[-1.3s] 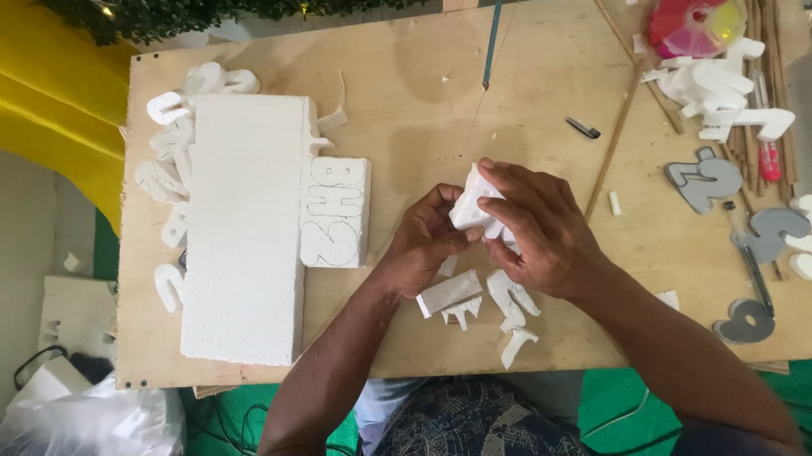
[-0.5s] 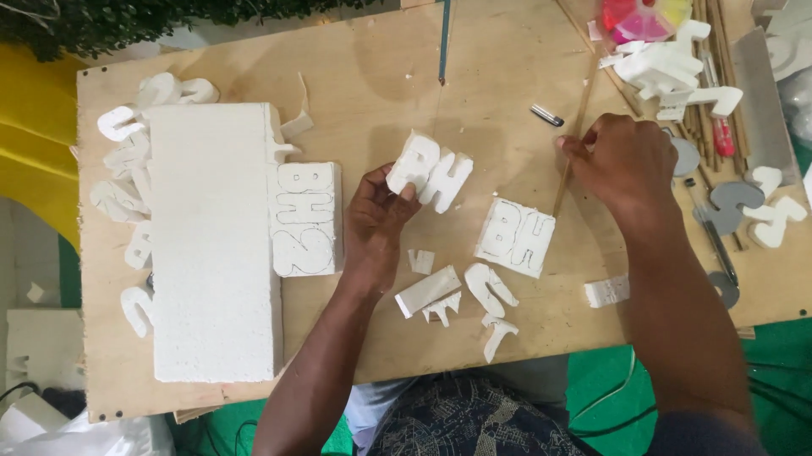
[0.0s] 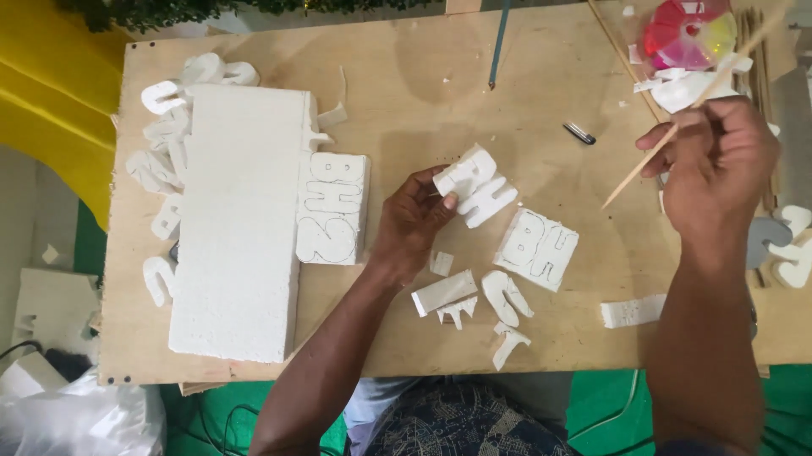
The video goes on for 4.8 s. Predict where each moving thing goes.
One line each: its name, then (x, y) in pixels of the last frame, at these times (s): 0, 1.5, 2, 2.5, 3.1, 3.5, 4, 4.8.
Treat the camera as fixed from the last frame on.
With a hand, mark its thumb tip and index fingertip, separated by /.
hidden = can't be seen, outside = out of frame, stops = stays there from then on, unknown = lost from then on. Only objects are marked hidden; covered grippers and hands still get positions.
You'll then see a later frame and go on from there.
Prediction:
cut-out white foam letters BH: (475, 186) (483, 192) (480, 189) (473, 191) (481, 174) (537, 148) (574, 161) (591, 178)
long pointed wooden stick: (695, 105) (611, 291) (642, 307) (629, 132) (618, 117) stops
left hand: (455, 197)/(451, 172) (467, 206)/(460, 178) (462, 199)/(456, 167) (448, 195)/(422, 152) (461, 207)/(441, 188) (464, 210)/(451, 182) (451, 200)/(446, 181) (432, 190)/(426, 190)
right hand: (690, 115)/(674, 121) (519, 222)/(520, 230) (544, 240)/(549, 242) (614, 165)/(633, 133) (530, 194)/(538, 146) (559, 177)/(568, 128) (608, 176)/(611, 142) (608, 160)/(598, 155)

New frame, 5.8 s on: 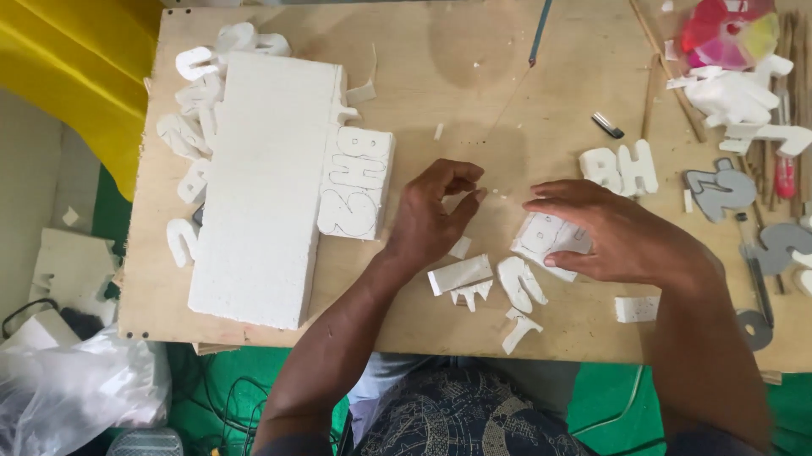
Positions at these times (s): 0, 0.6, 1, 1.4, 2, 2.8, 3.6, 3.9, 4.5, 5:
cut-out white foam letters BH: (619, 170) (608, 155) (600, 157) (607, 140) (583, 155) (527, 171) (529, 186) (532, 186) (534, 187) (527, 186)
small foam block with BH outline: (551, 242) (563, 227) stops
left hand: (480, 193)/(477, 177) (490, 199)/(492, 186) (490, 196)/(492, 184) (486, 195)/(489, 183) (488, 204)/(496, 189) (499, 209)/(484, 179) (498, 207)/(488, 183) (497, 202)/(491, 181) (500, 209)/(493, 174) (461, 194)/(484, 168)
right hand: (550, 260)/(526, 207) (630, 156)/(635, 132) (623, 169)/(628, 141) (631, 153)/(649, 105) (619, 165)/(610, 133) (559, 192)/(572, 144) (570, 195)/(574, 145) (572, 197)/(572, 150) (557, 206)/(564, 159) (568, 195)/(557, 179)

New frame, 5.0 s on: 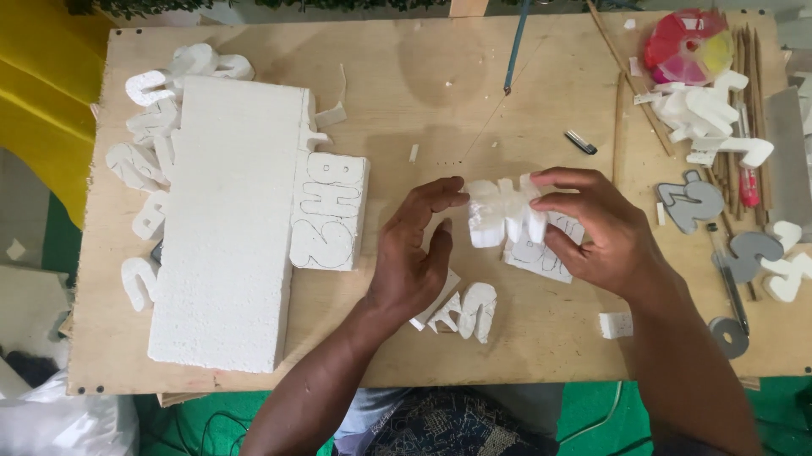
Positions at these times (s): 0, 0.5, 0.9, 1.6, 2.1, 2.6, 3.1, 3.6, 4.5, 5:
cut-out white foam letters BH: (506, 213) (505, 216) (494, 217) (493, 234) (494, 229) (495, 230) (497, 233) (629, 167) (644, 185) (644, 185)
small foam block with BH outline: (543, 250) (543, 250) (543, 250) (543, 250) (543, 250) (543, 250) (543, 250) (543, 250) (543, 250) (523, 219)
left hand: (440, 225)/(462, 200) (486, 251)/(474, 211) (484, 249)/(474, 217) (454, 237)/(470, 231) (453, 216)/(472, 189) (453, 213)/(469, 191) (455, 212)/(478, 197) (467, 225)/(467, 224) (470, 233)/(469, 234) (467, 230)/(463, 218)
right hand: (548, 222)/(536, 207) (544, 215)/(532, 215) (529, 225)/(521, 223) (519, 243)/(513, 222) (533, 232)/(525, 189) (535, 235)/(526, 190) (536, 236)/(527, 191) (671, 168)/(667, 133) (557, 279)/(555, 195) (518, 264)/(525, 186)

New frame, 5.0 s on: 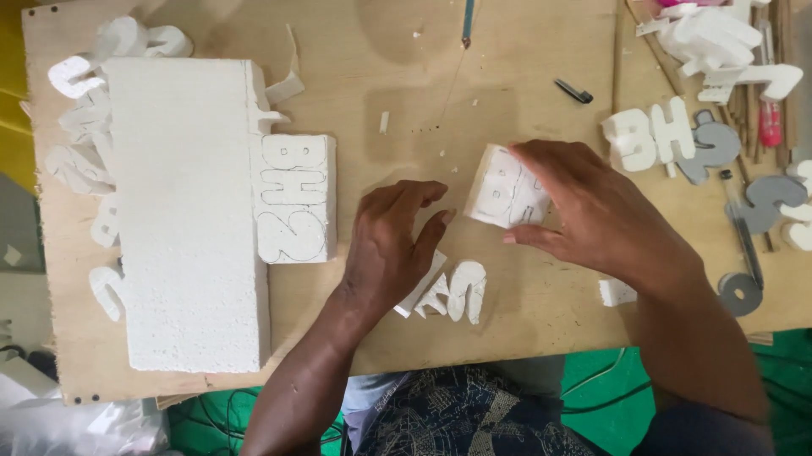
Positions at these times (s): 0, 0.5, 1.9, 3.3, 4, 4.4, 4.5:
small foam block with BH outline: (510, 189) (496, 166) (469, 187) (469, 172) (458, 178) (451, 174) (449, 174)
left hand: (446, 208)/(441, 195) (438, 216)/(436, 199) (453, 223)/(439, 163) (445, 216)/(431, 171) (422, 194)/(415, 172) stops
right hand: (507, 239)/(511, 150) (512, 223)/(518, 133) (509, 198)/(501, 153) (490, 227)/(498, 132) (503, 195)/(494, 151) (494, 192)/(483, 155) (491, 193)/(481, 156)

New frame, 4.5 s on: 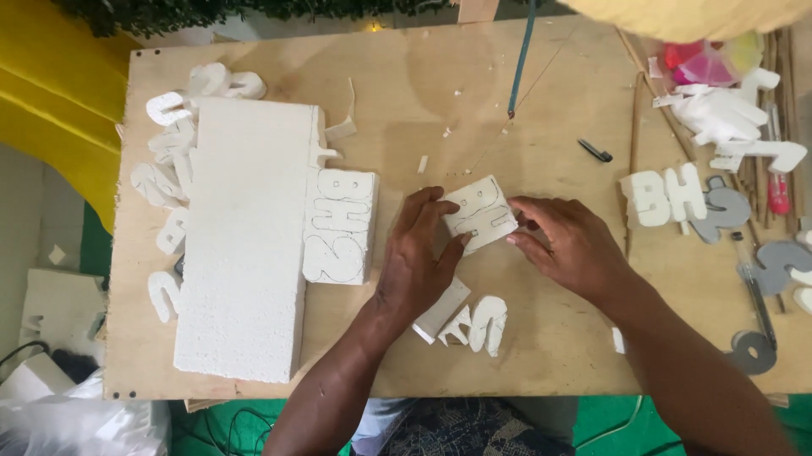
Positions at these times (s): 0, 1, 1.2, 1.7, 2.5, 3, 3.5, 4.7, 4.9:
small foam block with BH outline: (480, 214) (465, 207) (465, 207) (461, 205) stops
left hand: (460, 231)/(455, 207) (448, 224)/(446, 202) (446, 224)/(444, 200) (443, 224)/(443, 198) stops
right hand: (515, 234)/(508, 200) (504, 229)/(496, 201) (504, 228)/(495, 200) (500, 226)/(493, 199) (498, 227)/(490, 198) (497, 225)/(490, 198) (496, 221)/(490, 195) stops

